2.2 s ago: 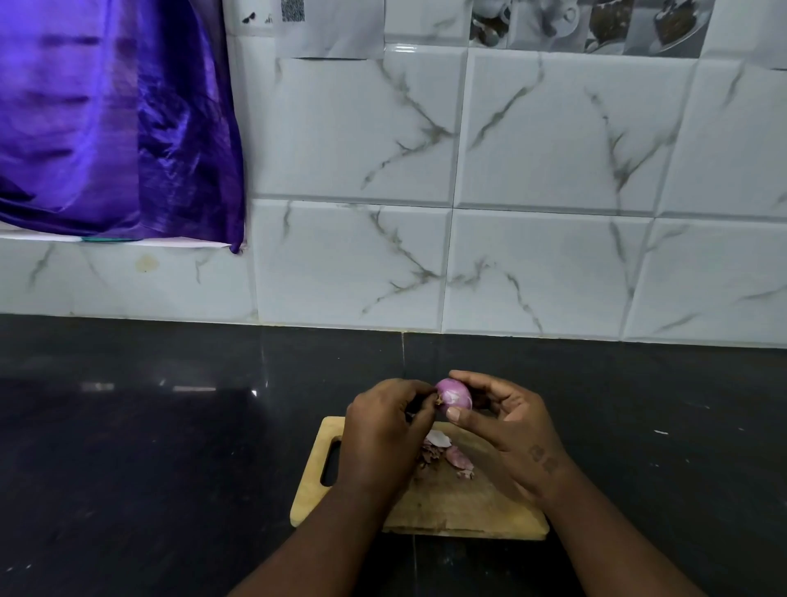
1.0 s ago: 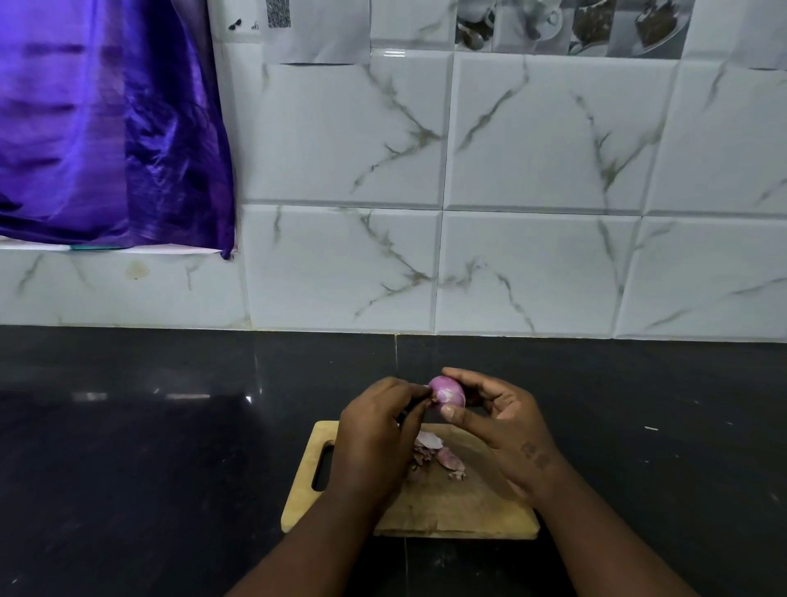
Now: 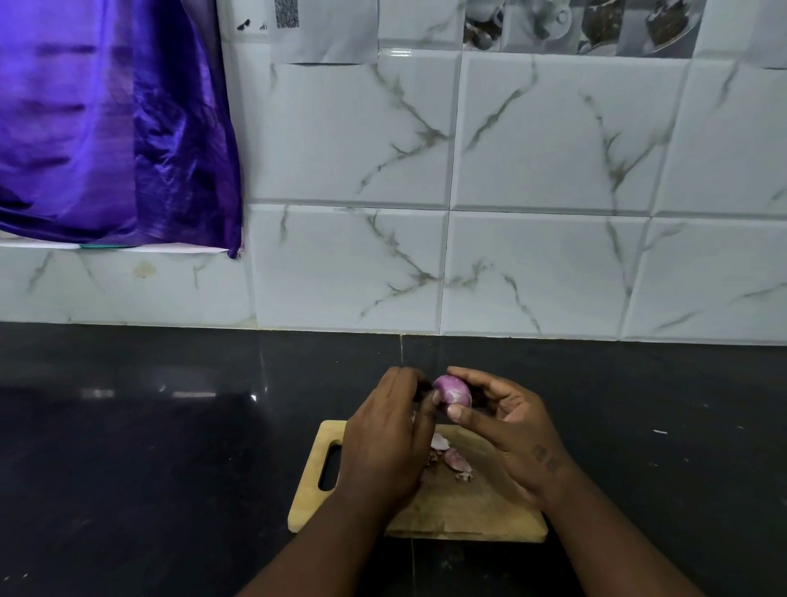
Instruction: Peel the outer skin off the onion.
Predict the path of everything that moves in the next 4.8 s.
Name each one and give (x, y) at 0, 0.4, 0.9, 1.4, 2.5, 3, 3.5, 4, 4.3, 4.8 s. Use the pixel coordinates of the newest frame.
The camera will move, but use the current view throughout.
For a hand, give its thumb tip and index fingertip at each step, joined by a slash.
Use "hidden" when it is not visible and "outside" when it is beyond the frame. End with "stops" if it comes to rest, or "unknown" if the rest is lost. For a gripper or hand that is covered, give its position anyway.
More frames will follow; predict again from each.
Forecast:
left hand: (434, 393)/(431, 395) (415, 387)/(416, 401) (417, 414)/(430, 401) (427, 404)/(431, 391) (411, 395)/(410, 397) (434, 401)/(436, 388) (411, 388)/(409, 398) (413, 411)/(408, 417) (420, 398)/(426, 393) (430, 404)/(434, 391)
right hand: (453, 410)/(452, 371) (453, 412)/(450, 371) (462, 397)/(449, 369) (455, 406)/(448, 382) (456, 404)/(447, 378) (457, 400)/(449, 377) (451, 402)/(446, 377) (478, 392)/(454, 368) (468, 393)/(453, 379) (456, 401)/(449, 381)

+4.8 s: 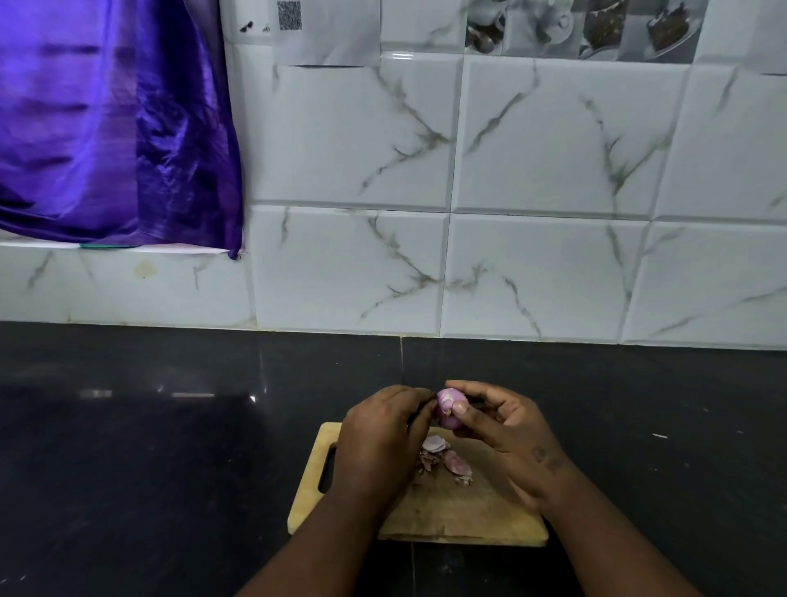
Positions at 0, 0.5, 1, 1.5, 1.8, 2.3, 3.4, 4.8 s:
small red onion: (451, 406) (443, 404) (464, 386) (460, 396) (458, 402) (443, 412) (455, 417) (459, 403)
left hand: (430, 407)/(435, 394) (423, 395)/(423, 399) (399, 397)/(400, 410) (440, 405)/(442, 378) (436, 407)/(444, 393) (409, 396)/(422, 392) (450, 417)/(451, 406) (416, 383)/(424, 402)
right hand: (457, 404)/(450, 385) (456, 413)/(445, 383) (480, 398)/(465, 368) (464, 398)/(458, 379) (462, 404)/(449, 385) (441, 422)/(436, 393) (443, 435)/(458, 392) (444, 421)/(453, 387)

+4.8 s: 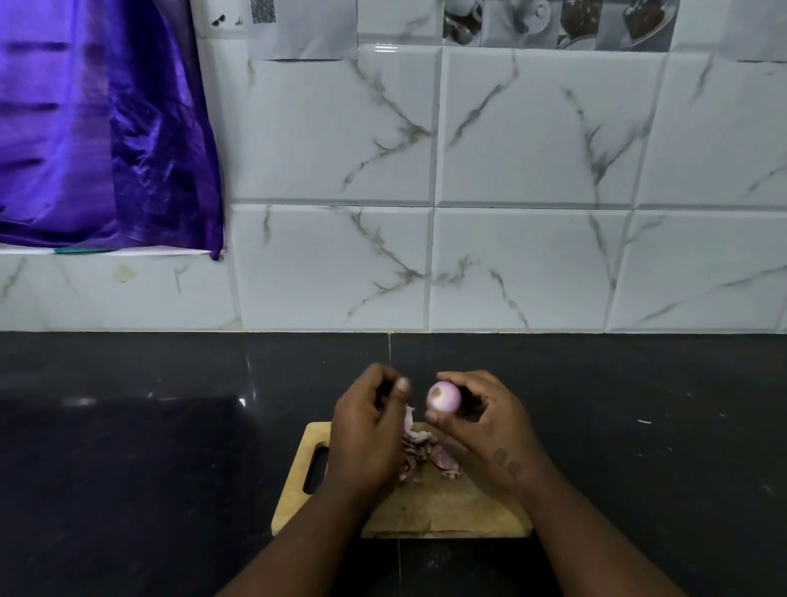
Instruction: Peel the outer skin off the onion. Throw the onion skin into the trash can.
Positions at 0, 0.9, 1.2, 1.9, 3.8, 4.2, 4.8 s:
small red onion: (444, 398) (433, 404) (426, 398) outside hidden (490, 394) (457, 386)
pile of onion skins: (427, 455) (416, 452) (415, 425) outside hidden hidden hidden
left hand: (400, 379)/(408, 398) (379, 369)/(414, 398) (386, 385)/(427, 404) outside unknown
right hand: (429, 416)/(437, 381) (444, 370)/(419, 404) (444, 369)/(405, 399) (232, 549)/(97, 596) unknown

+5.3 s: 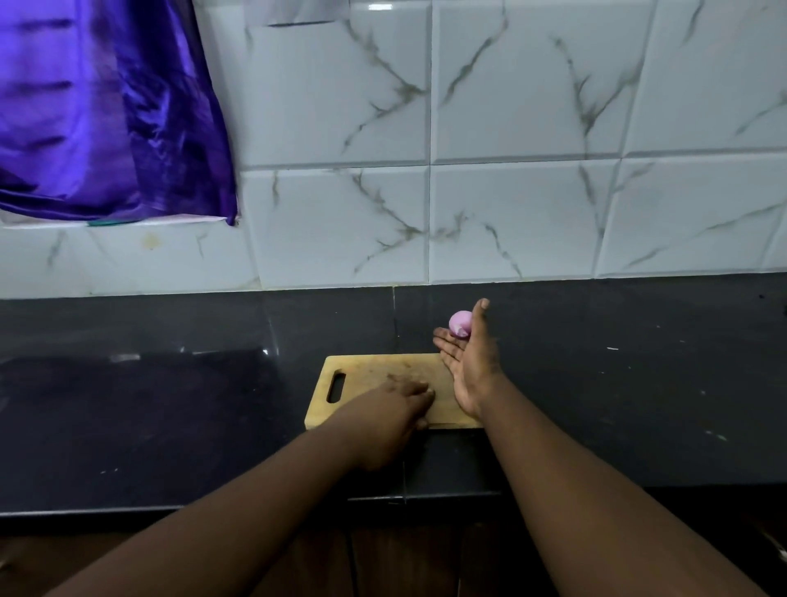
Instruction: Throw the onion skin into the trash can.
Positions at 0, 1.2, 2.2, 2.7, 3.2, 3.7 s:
small red onion: (461, 324) outside outside outside (462, 437) (401, 376)
left hand: (421, 418)/(435, 384) outside outside outside (414, 503)/(419, 447) (375, 363)/(372, 335)
right hand: (482, 303)/(448, 320) outside outside outside (435, 480)/(456, 433) (393, 404)/(394, 367)

